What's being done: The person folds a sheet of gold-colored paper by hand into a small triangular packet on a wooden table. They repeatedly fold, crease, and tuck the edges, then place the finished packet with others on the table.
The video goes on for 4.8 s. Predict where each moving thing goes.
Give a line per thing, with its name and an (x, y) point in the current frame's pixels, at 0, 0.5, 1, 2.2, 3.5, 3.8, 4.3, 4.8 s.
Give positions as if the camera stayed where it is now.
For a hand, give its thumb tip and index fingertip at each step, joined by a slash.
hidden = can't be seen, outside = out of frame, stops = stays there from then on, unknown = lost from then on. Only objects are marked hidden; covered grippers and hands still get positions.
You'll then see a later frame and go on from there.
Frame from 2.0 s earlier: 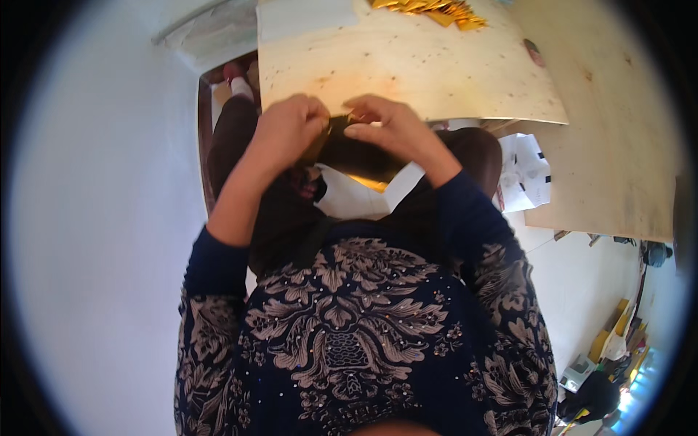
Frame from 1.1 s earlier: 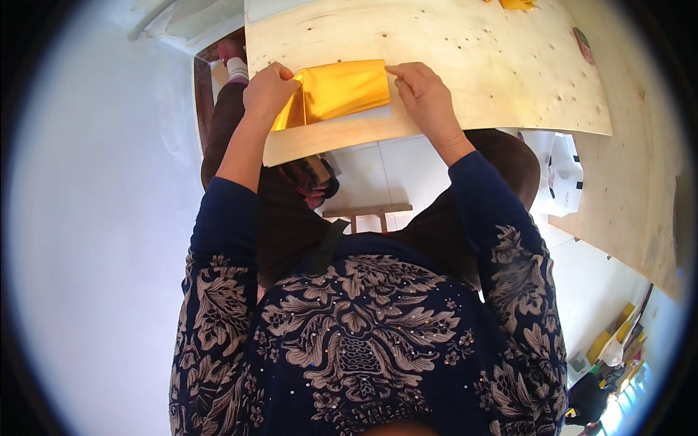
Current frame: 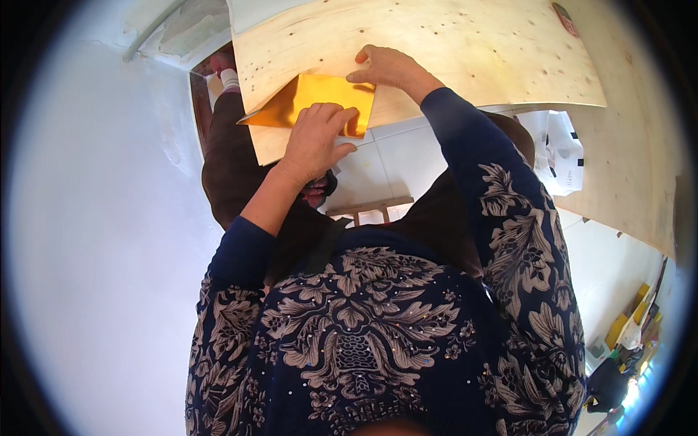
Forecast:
gold foil paper sheet: (311, 98) (310, 104) (311, 90) (341, 108) (335, 198) (344, 198) (283, 146) (304, 98)
left hand: (348, 146)/(354, 111) (336, 142)/(345, 125) (345, 107)/(339, 111) (303, 355)/(335, 316) (311, 183)/(303, 170) (323, 173)/(308, 152) (264, 95)/(262, 90) (357, 120)/(355, 118)
right hand: (347, 76)/(363, 65) (369, 87)/(372, 80) (362, 104)/(365, 93) (384, 84)/(390, 80) (363, 161)/(372, 144) (365, 153)/(377, 142) (375, 80)/(378, 67) (415, 80)/(411, 76)

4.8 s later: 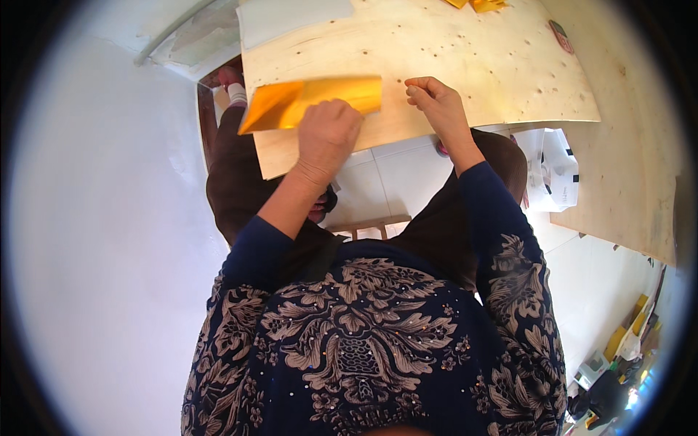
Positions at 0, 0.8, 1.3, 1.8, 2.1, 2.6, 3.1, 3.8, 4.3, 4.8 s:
gold foil paper sheet: (308, 97) (325, 111) (339, 112) (348, 103) (349, 104) (334, 106) (335, 110) (328, 107) (323, 107) (338, 104)
left hand: (355, 121)/(354, 118) (369, 134)/(364, 129) (348, 101)/(342, 109) (342, 95)/(338, 101) (342, 100)/(338, 107) (364, 129)/(360, 124) (365, 143)/(365, 135) (361, 140)/(362, 132) (361, 135)/(354, 132) (334, 102)/(328, 107)
right hand: (409, 87)/(406, 85) (383, 76)/(378, 82) (390, 77)/(380, 83) (405, 98)/(399, 87) (401, 98)/(391, 91) (390, 87)/(393, 88) (404, 95)/(418, 89) (389, 94)/(392, 63) (405, 131)/(393, 105) (401, 98)/(396, 80)

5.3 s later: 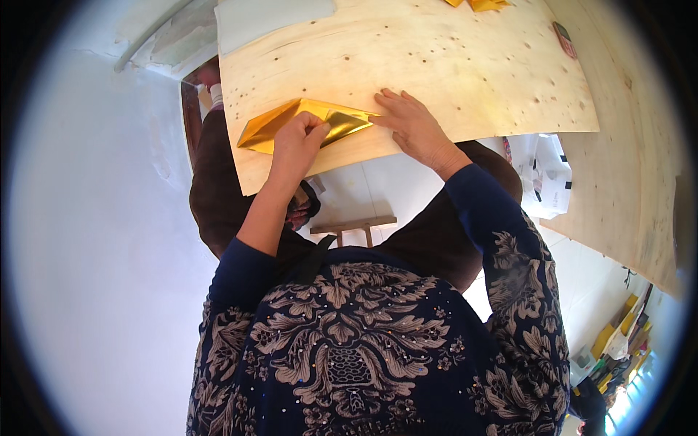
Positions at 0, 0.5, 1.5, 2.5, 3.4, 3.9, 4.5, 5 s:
gold foil paper sheet: (311, 113) (325, 122) (316, 122) (318, 121) (317, 123) (307, 122) (296, 127) (297, 128)
left hand: (326, 126)/(319, 129) (320, 116)/(313, 124) (310, 115)/(303, 127) (310, 120)/(305, 130) (312, 119)/(310, 130) (318, 123)/(308, 125) (344, 172)/(335, 139) (333, 185)/(327, 152)
right hand: (394, 128)/(374, 117) (381, 139)/(373, 118) (370, 139)/(362, 118) (371, 137)/(365, 118) (359, 120)/(355, 107) (328, 109)/(330, 102) (333, 109)/(338, 103) (334, 109)/(340, 103)

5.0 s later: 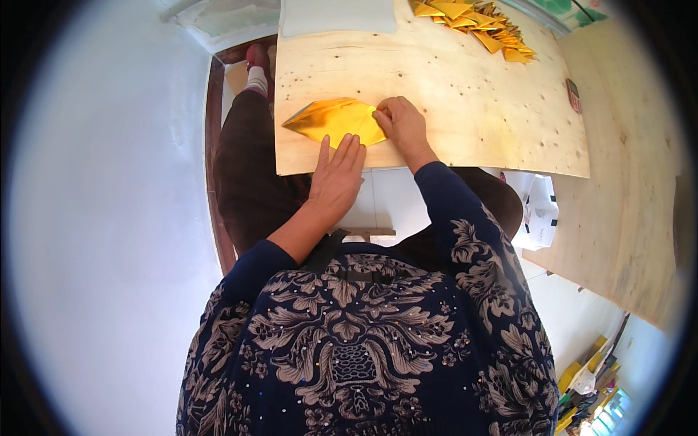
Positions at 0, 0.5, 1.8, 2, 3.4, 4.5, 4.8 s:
gold foil paper sheet: (338, 120) (352, 119) (339, 122) (340, 123) (353, 130) (367, 127) (357, 128)
left hand: (359, 179)/(361, 148) (359, 176)/(363, 143) (323, 177)/(324, 153) (284, 97)/(283, 93) (334, 160)/(339, 149) (374, 136)/(361, 103) (362, 142)/(349, 108)
right hand: (375, 112)/(382, 108) (365, 157)/(373, 132) (366, 138)/(370, 123) (371, 126)/(373, 123) (378, 149)/(375, 136) (376, 124)/(389, 101) (354, 129)/(364, 107)

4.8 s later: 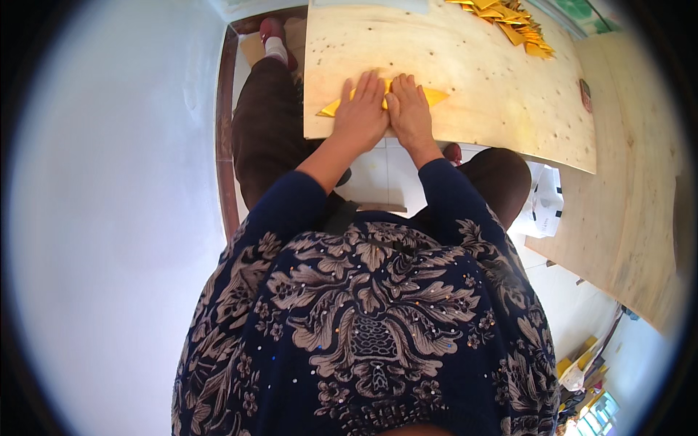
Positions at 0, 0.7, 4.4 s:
gold foil paper sheet: (385, 98) (392, 99) (477, 142)
right hand: (383, 98)/(393, 79) (401, 106)/(416, 83) unknown

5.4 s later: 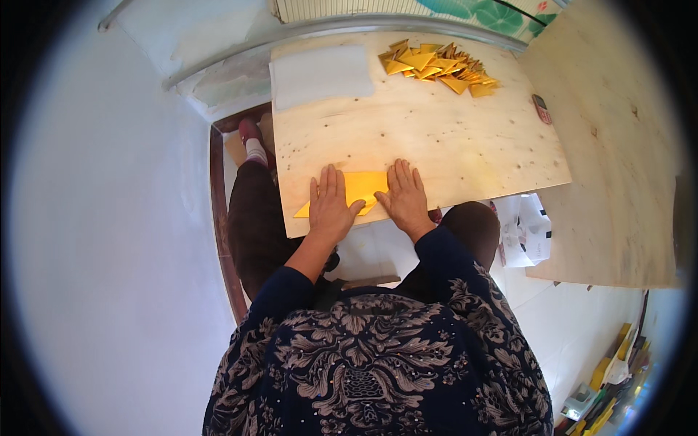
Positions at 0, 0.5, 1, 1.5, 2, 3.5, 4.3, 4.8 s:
gold foil paper sheet: (361, 190) (359, 186) (358, 188) (358, 190) (350, 190) (354, 198) (350, 197) (349, 200)
right hand: (379, 193)/(392, 166) outside outside outside (345, 194)/(353, 167) (373, 201)/(382, 176) (376, 204)/(381, 179) (367, 217)/(366, 194)

